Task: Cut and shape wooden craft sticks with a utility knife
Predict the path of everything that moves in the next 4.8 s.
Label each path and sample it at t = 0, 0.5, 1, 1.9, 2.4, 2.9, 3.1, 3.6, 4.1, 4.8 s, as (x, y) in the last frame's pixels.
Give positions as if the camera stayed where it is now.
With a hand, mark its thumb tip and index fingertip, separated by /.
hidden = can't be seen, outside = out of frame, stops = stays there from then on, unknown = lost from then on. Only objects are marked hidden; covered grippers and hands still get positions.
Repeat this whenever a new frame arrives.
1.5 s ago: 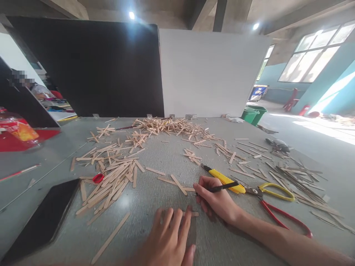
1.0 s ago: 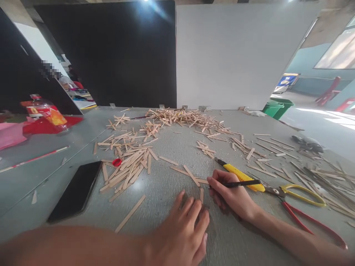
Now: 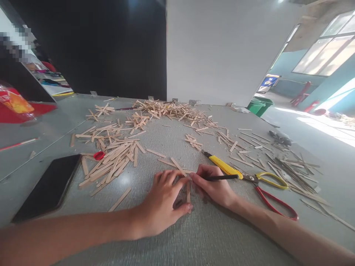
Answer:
black pen: (220, 177) (215, 182) stops
right hand: (189, 176)/(198, 184) (187, 182)/(199, 190) (188, 182)/(199, 191) (187, 180)/(199, 191) (187, 181)/(200, 191) (188, 183)/(200, 191) stops

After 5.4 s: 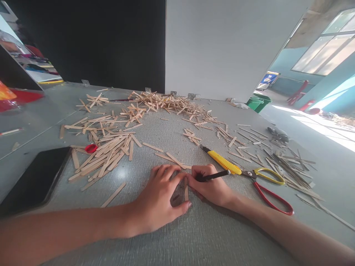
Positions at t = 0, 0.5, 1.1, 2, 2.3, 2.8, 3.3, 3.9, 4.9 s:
black pen: (213, 176) (212, 176) (212, 176) (212, 175) (213, 176) (212, 176) (212, 176) (213, 176) (189, 138)
left hand: (186, 203)/(188, 181) (186, 202)/(189, 180) (185, 201)/(189, 178) (185, 201)/(190, 177) (185, 201)/(189, 179) (185, 201)/(191, 177) (186, 201)/(191, 177) (185, 201)/(190, 178) (176, 186)/(182, 189)
right hand: (186, 176)/(199, 185) (186, 177)/(200, 185) (187, 178)/(201, 187) (188, 179)/(201, 187) (187, 178)/(199, 186) (187, 180)/(200, 187) (187, 180)/(200, 187) (188, 180)/(200, 187) (233, 154)/(212, 145)

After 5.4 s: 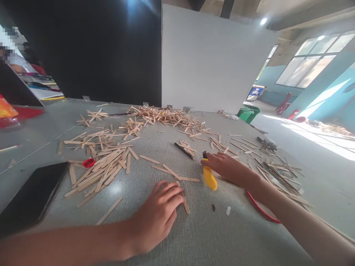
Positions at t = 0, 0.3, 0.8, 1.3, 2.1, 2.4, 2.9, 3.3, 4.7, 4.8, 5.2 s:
yellow utility knife: (209, 173) (233, 145) (218, 184) (219, 191) (220, 190) (219, 190) (219, 200) (221, 204) (226, 217) (227, 216) (224, 195)
marked wooden craft stick: (184, 200) (184, 200) (186, 198) (189, 198) (191, 198) (191, 198) (190, 197) (191, 197) (190, 197) (190, 197) (190, 194)
left hand: (173, 203)/(186, 207) (172, 206)/(186, 202) (173, 210)/(190, 206) (173, 210)/(191, 203) (173, 208)/(195, 200) (173, 209)/(195, 202) (174, 217)/(193, 214) (177, 217)/(196, 213) (177, 221)/(194, 213) (177, 220)/(195, 213) (182, 223)/(199, 204)
right hand: (214, 165)/(205, 167) (213, 154)/(212, 152) (190, 183)/(194, 192) (192, 186)/(195, 194) (192, 185)/(196, 194) (192, 186)/(196, 194) (192, 187)/(193, 198) (193, 190)/(194, 200) (196, 197)/(197, 206) (196, 196)/(198, 207) (195, 185)/(191, 187)

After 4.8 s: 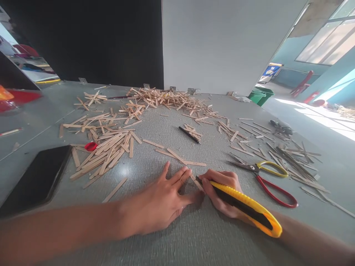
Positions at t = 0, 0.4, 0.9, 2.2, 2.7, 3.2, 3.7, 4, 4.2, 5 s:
yellow utility knife: (242, 204) (239, 183) (236, 181) (234, 188) (235, 192) (237, 196) (237, 194) (233, 187) (237, 186) (238, 182)
marked wooden craft stick: (196, 181) (196, 179) (196, 179) (195, 179) (195, 179) (196, 179) (191, 181) (192, 186) (198, 195) (193, 177)
left hand: (182, 203)/(201, 196) (187, 205)/(205, 188) (186, 205)/(204, 188) (187, 206)/(203, 196) (186, 207)/(199, 197) (185, 207)/(199, 194) (186, 204)/(195, 187) (189, 209)/(201, 207) (189, 213)/(197, 199) (185, 207)/(197, 184)
right hand: (203, 181)/(205, 191) (203, 169)/(198, 172) (198, 172)/(200, 178) (196, 172)/(201, 184) (198, 176)/(203, 186) (200, 179)/(206, 188) (200, 172)/(199, 175) (199, 167)/(198, 166) (204, 165)/(202, 168) (200, 168)/(203, 179)

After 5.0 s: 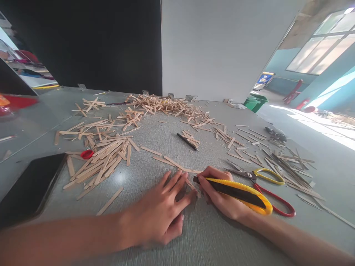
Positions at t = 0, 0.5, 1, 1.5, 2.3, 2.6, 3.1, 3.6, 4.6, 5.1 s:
yellow utility knife: (236, 192) (236, 193) (235, 193) (235, 194) (237, 202) (237, 206) (240, 208) (252, 182) (244, 202) (241, 200)
marked wooden craft stick: (191, 186) (192, 186) (194, 188) (195, 189) (195, 190) (196, 190) (195, 190) (185, 193) (194, 162) (193, 159)
left hand: (183, 218)/(196, 194) (184, 221)/(195, 197) (184, 221)/(204, 195) (184, 219)/(204, 194) (189, 231)/(204, 204) (187, 230)/(201, 206) (187, 223)/(202, 199) (173, 194)/(175, 205) (185, 185)/(193, 172) (187, 180)/(189, 172)
right hand: (198, 178)/(202, 189) (198, 177)/(202, 189) (197, 181)/(202, 192) (198, 182)/(201, 192) (199, 186)/(202, 195) (199, 190)/(205, 197) (200, 190)/(204, 197) (211, 164)/(206, 169) (221, 185)/(217, 173) (227, 178)/(222, 180)

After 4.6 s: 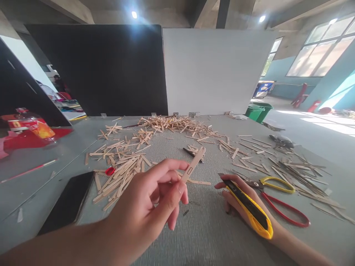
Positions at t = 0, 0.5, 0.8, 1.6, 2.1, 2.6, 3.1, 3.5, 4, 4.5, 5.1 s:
yellow utility knife: (246, 205) (244, 205) (238, 201) (218, 215) (219, 215) (218, 213) (218, 213) (218, 212) (215, 213) (216, 215) (213, 210)
marked wooden craft stick: (192, 167) (192, 165) (195, 169) (199, 205) (198, 205) (198, 205) (199, 205) (199, 205) (198, 206) (199, 208) (197, 204)
left hand: (186, 181)/(192, 174) (188, 178)/(190, 175) (190, 178)/(182, 192) (194, 204)/(186, 215) (195, 203)/(183, 215) (195, 204)/(183, 215) (195, 203)/(183, 215) (194, 206)/(185, 218) (191, 207)/(185, 221) (186, 217)/(188, 227) (189, 210)/(188, 222)
right hand: (223, 191)/(221, 181) (229, 185)/(226, 187) (240, 189)/(234, 171) (230, 220)/(212, 203) (227, 220)/(212, 206) (227, 215)/(212, 203) (230, 216)/(213, 203) (227, 215)/(224, 220) (231, 211)/(222, 211) (232, 207)/(223, 208) (226, 205)/(221, 211)

